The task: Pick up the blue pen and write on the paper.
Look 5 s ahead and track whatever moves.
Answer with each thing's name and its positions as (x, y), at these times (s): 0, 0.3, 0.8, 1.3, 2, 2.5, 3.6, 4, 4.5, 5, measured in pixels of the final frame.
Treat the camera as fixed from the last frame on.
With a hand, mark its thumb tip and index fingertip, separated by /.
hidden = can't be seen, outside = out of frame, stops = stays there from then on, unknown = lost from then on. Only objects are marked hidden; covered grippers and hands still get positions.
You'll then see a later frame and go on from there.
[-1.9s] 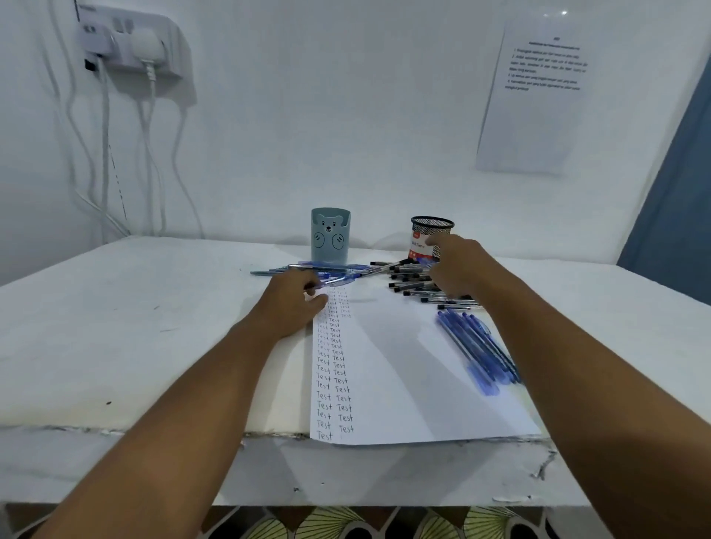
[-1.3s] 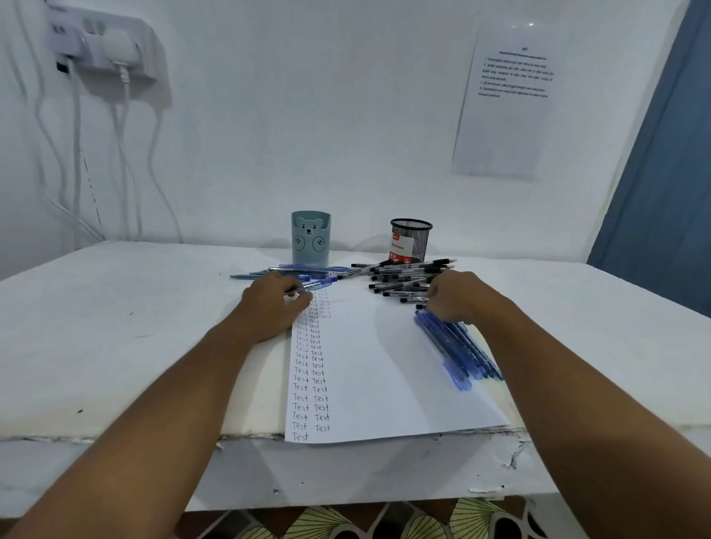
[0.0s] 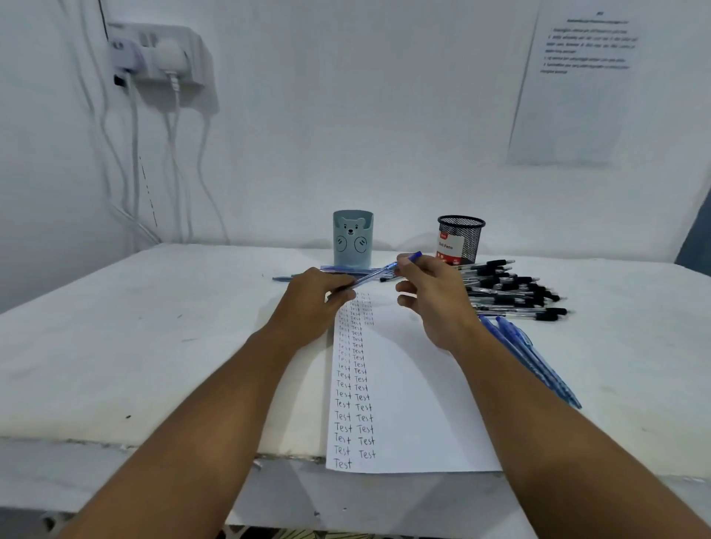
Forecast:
blue retractable pen: (374, 275) (436, 276) (440, 292) (407, 279) stops
left hand: (351, 287)/(350, 289) (342, 284)/(349, 284) (342, 306)/(346, 305) stops
right hand: (401, 258)/(396, 263) (457, 241)/(447, 241) (444, 254)/(449, 242) (391, 277)/(402, 277) (374, 313)/(386, 296) (373, 312)/(384, 298) (379, 314)/(388, 298) stops

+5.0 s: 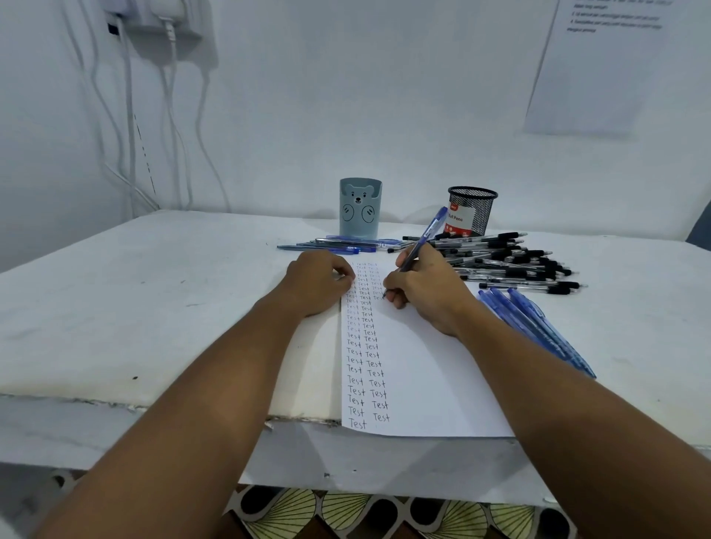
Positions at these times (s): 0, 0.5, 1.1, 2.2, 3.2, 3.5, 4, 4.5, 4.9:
blue retractable pen: (417, 250) (442, 235) (424, 238) (423, 250) (543, 304) (550, 328) (544, 327) (560, 332) (560, 332)
blue retractable pen: (318, 249) (318, 249) (319, 247) (329, 234) (363, 256) (361, 256) (362, 256) (374, 249) (381, 245)
left hand: (350, 274)/(355, 276) (330, 263)/(345, 264) (336, 260)/(337, 244) (327, 230)/(327, 226) (359, 261)/(369, 246) (356, 260)/(366, 247) (354, 262)/(365, 247) (355, 258)/(365, 251) (354, 254)/(362, 247)
right hand: (389, 282)/(400, 266) (446, 213)/(421, 242) (417, 218)/(409, 221) (418, 222)/(403, 226) (503, 264)/(511, 272) (519, 279)/(506, 279) (513, 278)/(514, 278) (399, 243)/(396, 240) (414, 239)/(408, 234)

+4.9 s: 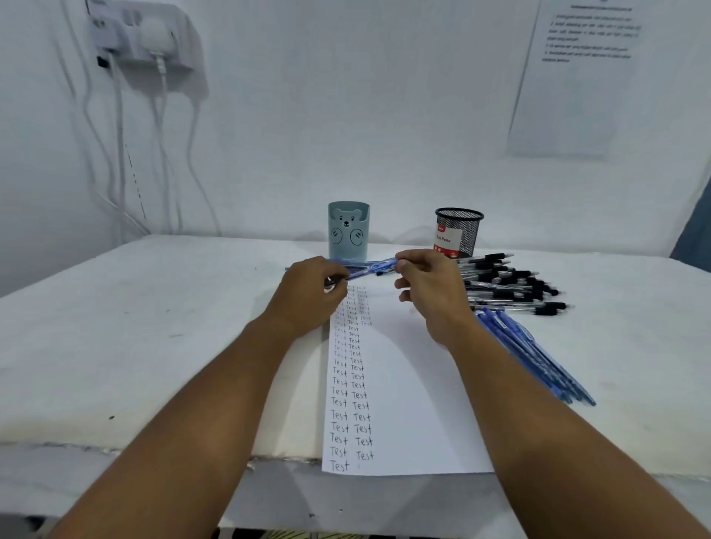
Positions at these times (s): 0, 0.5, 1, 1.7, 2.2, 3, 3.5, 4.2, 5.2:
blue retractable pen: (368, 270) (425, 278) (432, 293) (399, 284) (403, 279) (399, 278) (403, 278) stops
left hand: (342, 280)/(350, 273) (335, 275)/(340, 269) (337, 297)/(341, 295) (337, 298)/(344, 297) stops
right hand: (401, 264)/(395, 259) (445, 244)/(439, 236) (431, 264)/(438, 246) (375, 298)/(397, 276) (374, 313)/(390, 289) (373, 315)/(385, 295) (376, 312)/(390, 292) (376, 315)/(386, 293) (380, 316)/(392, 294)

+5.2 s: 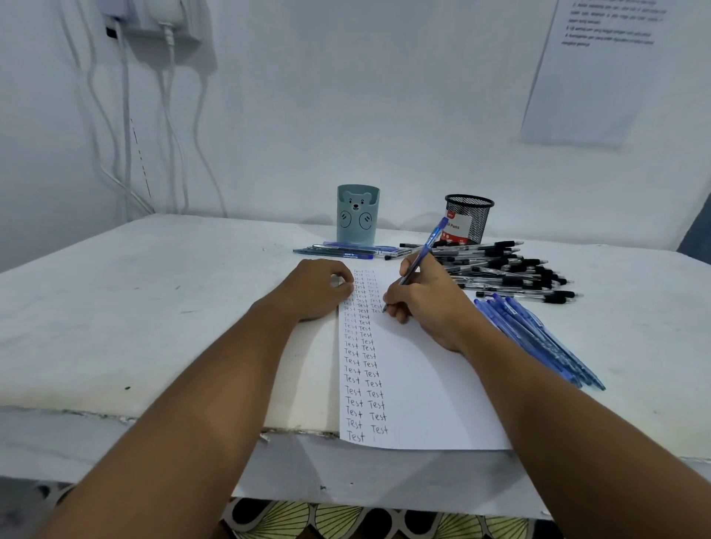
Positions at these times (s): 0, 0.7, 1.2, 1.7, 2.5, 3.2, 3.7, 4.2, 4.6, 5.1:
blue retractable pen: (417, 262) (439, 254) (438, 261) (432, 264) (427, 262) (423, 268) (506, 333) (509, 338) hidden hidden
clear pen with dark ink: hidden hidden hidden hidden (346, 252) (350, 237) (364, 251) (364, 252) (378, 250) (383, 261)
left hand: (350, 282)/(354, 282) (349, 275)/(352, 275) (328, 254)/(338, 250) (330, 255)/(337, 243) (331, 247)/(339, 245) (323, 249)/(328, 244) (336, 263)/(341, 259) (337, 263)/(346, 255) (350, 261)/(360, 253) (366, 267)/(371, 273)
right hand: (389, 299)/(403, 276) (442, 228)/(422, 256) (439, 234)/(429, 234) (432, 238)/(419, 239) (424, 240)/(412, 236) (422, 240)/(422, 229) (479, 282)/(480, 285) (484, 289)/(487, 290) (408, 240)/(407, 234) (414, 247)/(407, 249)

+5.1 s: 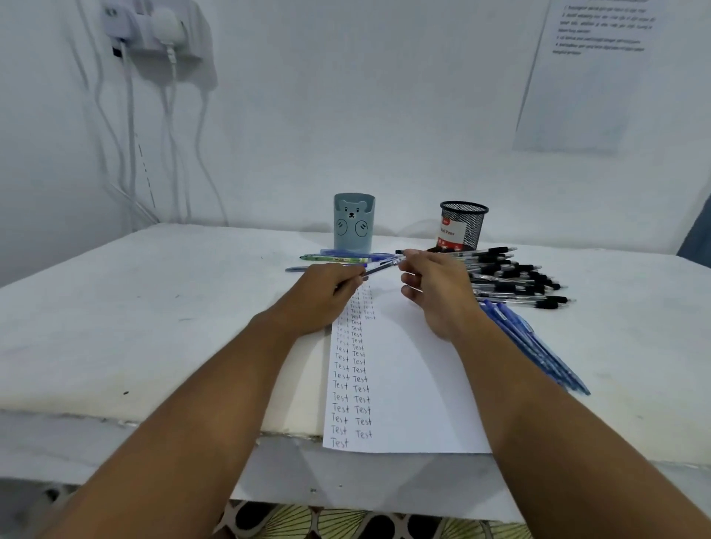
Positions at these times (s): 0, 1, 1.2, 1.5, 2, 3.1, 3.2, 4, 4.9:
clear pen with dark ink: (375, 269) (415, 275) stops
clear pen cap: (341, 283) (326, 288) stops
left hand: (359, 275)/(365, 281) (338, 294)/(341, 291) (339, 294)/(342, 292) (343, 295)/(345, 294) (342, 295)/(345, 292) stops
right hand: (406, 255)/(400, 256) (385, 294)/(406, 274) (384, 293)/(400, 280) (380, 305)/(395, 284) (379, 305)/(394, 289) (381, 305)/(393, 289) stops

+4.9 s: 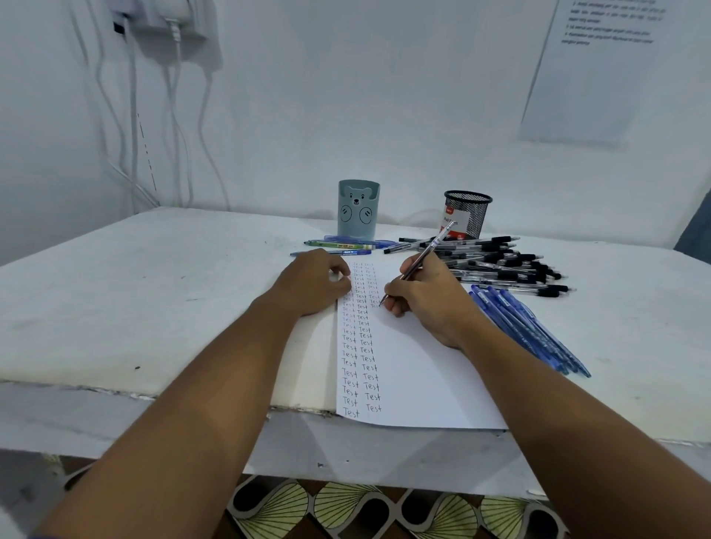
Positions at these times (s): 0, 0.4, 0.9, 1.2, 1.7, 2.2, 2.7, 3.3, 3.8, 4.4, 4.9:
clear pen with dark ink: (417, 263) (421, 260) (444, 248) (440, 250) (425, 252) (419, 247) (455, 261) (480, 317) (489, 342) (488, 347) (492, 340)
clear pen cap: (336, 273) (335, 253) (359, 262) (365, 264) (371, 261) (380, 251) (455, 293) (494, 346) (501, 367) (499, 371) (503, 361)
blue capped pen: (334, 252) (334, 252) hidden hidden hidden hidden (343, 251) (337, 244) (359, 239) (370, 246) (371, 249)
left hand: (348, 278)/(349, 273) (325, 257)/(342, 241) (356, 264)/(359, 256) (350, 269)/(358, 259) (358, 270)/(361, 258) (357, 253)/(365, 247) (336, 246)/(340, 239) (315, 243)/(319, 243) (338, 245)/(343, 240) (347, 251)/(354, 244) (349, 254)/(356, 248)
right hand: (390, 289)/(404, 273) (395, 285)/(408, 270) (421, 252)/(437, 243) (415, 254)/(435, 245) (419, 250)/(434, 242) (418, 247)/(445, 235) (450, 234)/(451, 195) (460, 291)/(459, 280) (470, 304)/(478, 301) (457, 312)/(468, 300) (476, 293)/(474, 290)

